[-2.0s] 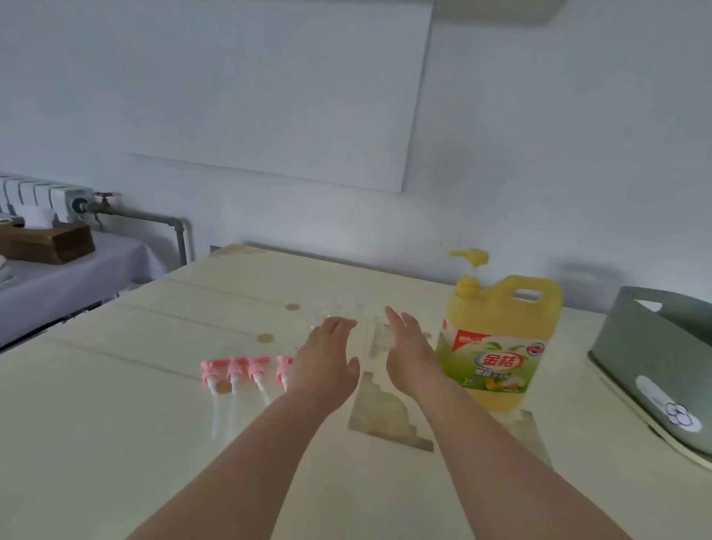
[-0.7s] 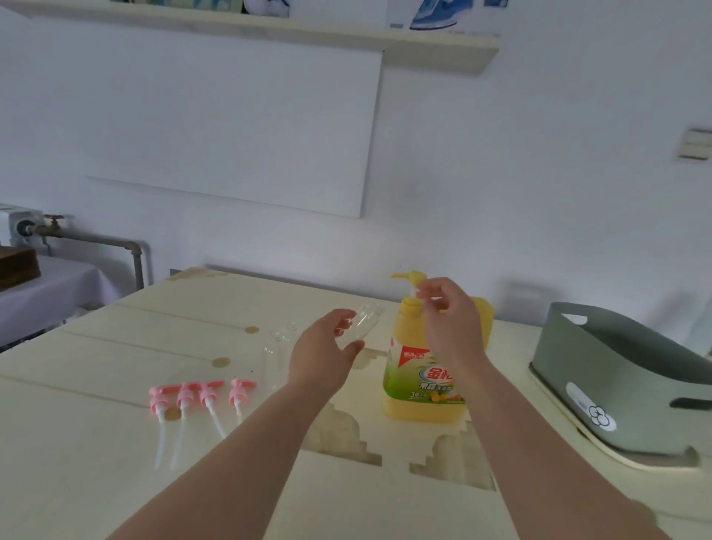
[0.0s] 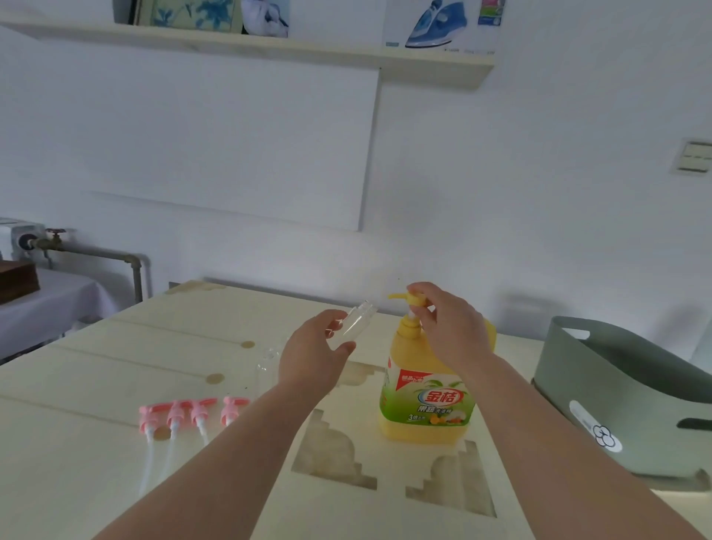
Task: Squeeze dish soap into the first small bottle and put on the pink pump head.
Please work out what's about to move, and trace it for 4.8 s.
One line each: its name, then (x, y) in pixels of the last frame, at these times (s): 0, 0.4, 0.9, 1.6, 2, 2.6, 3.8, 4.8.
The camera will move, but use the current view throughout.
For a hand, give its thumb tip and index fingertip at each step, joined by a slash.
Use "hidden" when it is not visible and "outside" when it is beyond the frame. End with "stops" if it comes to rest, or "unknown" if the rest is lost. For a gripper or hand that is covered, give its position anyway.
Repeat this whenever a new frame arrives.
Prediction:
small clear plastic bottle: (350, 326) (349, 340) (263, 389) (252, 404) (257, 402) (254, 406) (257, 407) (255, 397)
yellow dish soap jug: (432, 379) (427, 428) outside outside outside outside outside outside
left hand: (349, 341)/(344, 314) (347, 357)/(343, 323) (255, 419)/(257, 368) (241, 430)/(249, 372) (245, 430)/(253, 373) (247, 417)/(248, 389) (248, 430)/(232, 398) (242, 402)/(243, 377)
right hand: (417, 299)/(408, 285) (437, 314)/(429, 300) (338, 380)/(342, 356) (327, 374)/(328, 400) (331, 374)/(324, 384) (326, 373)/(331, 391) (322, 377)/(323, 393) (330, 366)/(327, 382)

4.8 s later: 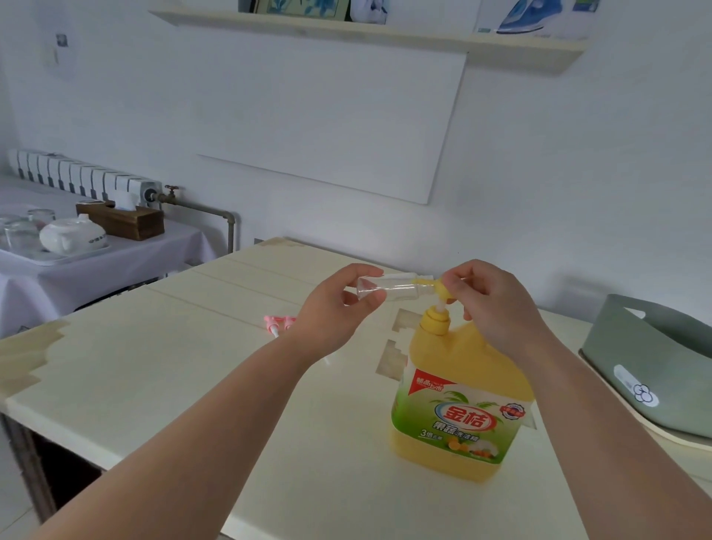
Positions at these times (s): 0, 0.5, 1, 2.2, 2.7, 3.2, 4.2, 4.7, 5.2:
left hand: (383, 289)/(385, 273) (381, 308)/(381, 279) (383, 288)/(383, 275) (390, 307)/(393, 276) (387, 305)/(390, 275) (393, 304)/(398, 275) (392, 301)/(396, 274) (391, 301)/(395, 273) (392, 314)/(392, 282)
right hand: (445, 270)/(440, 282) (438, 277)/(439, 291) (438, 275)/(438, 290) (442, 273)/(438, 285) (449, 266)/(440, 278) (442, 275)/(439, 287) (450, 286)/(441, 281) (448, 284)/(441, 280) (442, 288)/(438, 292)

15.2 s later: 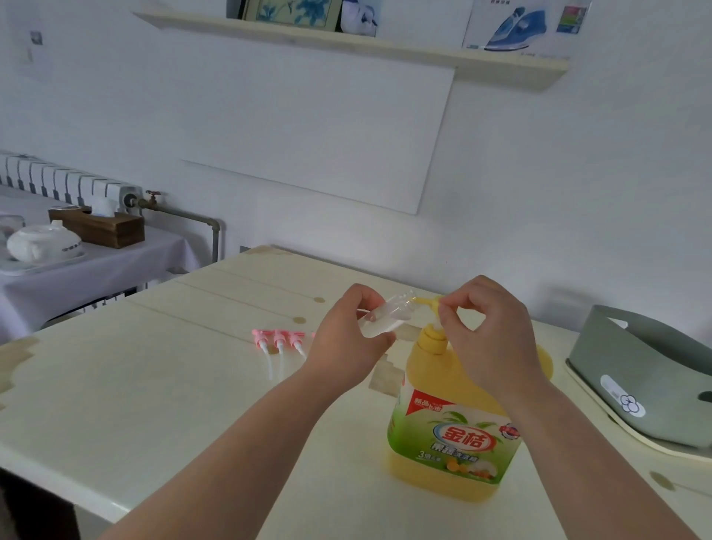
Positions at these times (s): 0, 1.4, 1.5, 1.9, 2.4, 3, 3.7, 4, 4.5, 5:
small clear plastic bottle: (387, 315) (391, 323) (394, 323) (390, 317) (386, 318) (384, 322) (384, 319) (385, 335) (393, 326) (376, 320)
left hand: (393, 329)/(385, 306) (403, 336)/(394, 311) (405, 338)/(394, 311) (400, 332)/(390, 307) (395, 332)/(389, 307) (393, 338)/(385, 313) (396, 335)/(381, 308) (402, 354)/(387, 325) (407, 342)/(394, 315) (391, 339)/(376, 314)
right hand: (441, 304)/(440, 313) (440, 308)/(442, 318) (440, 308)/(443, 318) (441, 304)/(444, 314) (439, 306)/(441, 317) (437, 311)/(439, 320) (450, 314)/(444, 292) (500, 322)/(506, 292) (496, 347)/(489, 333) (501, 340)/(496, 327)

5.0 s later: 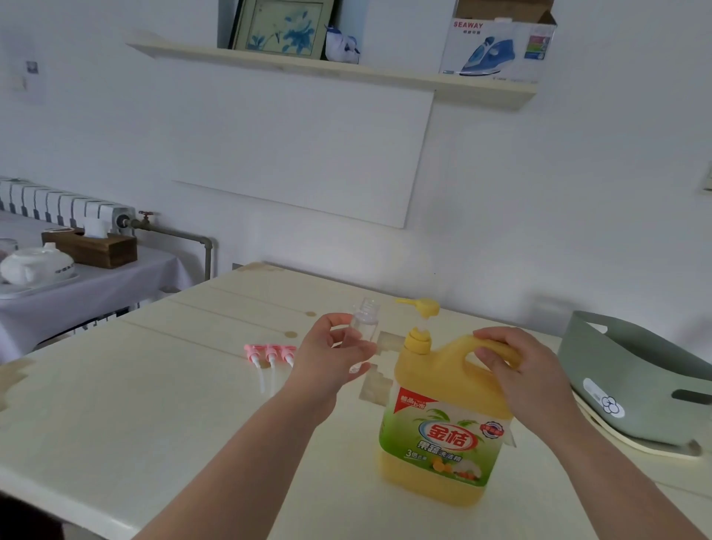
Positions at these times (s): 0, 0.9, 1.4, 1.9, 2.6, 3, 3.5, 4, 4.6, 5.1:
small clear plastic bottle: (360, 331) (385, 352) (318, 351) (251, 369) (255, 368) (266, 377) (291, 376) (308, 365) (310, 361) (322, 363)
yellow dish soap jug: (445, 423) (471, 390) (482, 393) stops
pink pump head with tube: (308, 355) (308, 355) (308, 355) (308, 355) (301, 355) (314, 327) (323, 303) (317, 326) (316, 327) (327, 329)
left hand: (375, 348)/(360, 325) (395, 368)/(387, 343) (328, 369)/(321, 343) (262, 382)/(255, 363) (264, 382)/(255, 362) (274, 389)/(267, 367) (302, 386)/(294, 365) (321, 375)/(310, 353) (319, 367)/(314, 345) (332, 367)/(326, 345)
right hand: (477, 345)/(472, 333) (503, 333)/(494, 317) (371, 341)/(357, 325) (309, 375)/(304, 359) (290, 357)/(295, 374) (306, 316)/(314, 317) (317, 300)/(325, 290) (315, 332)/(313, 314) (338, 318)/(332, 299) (335, 332)/(338, 306)

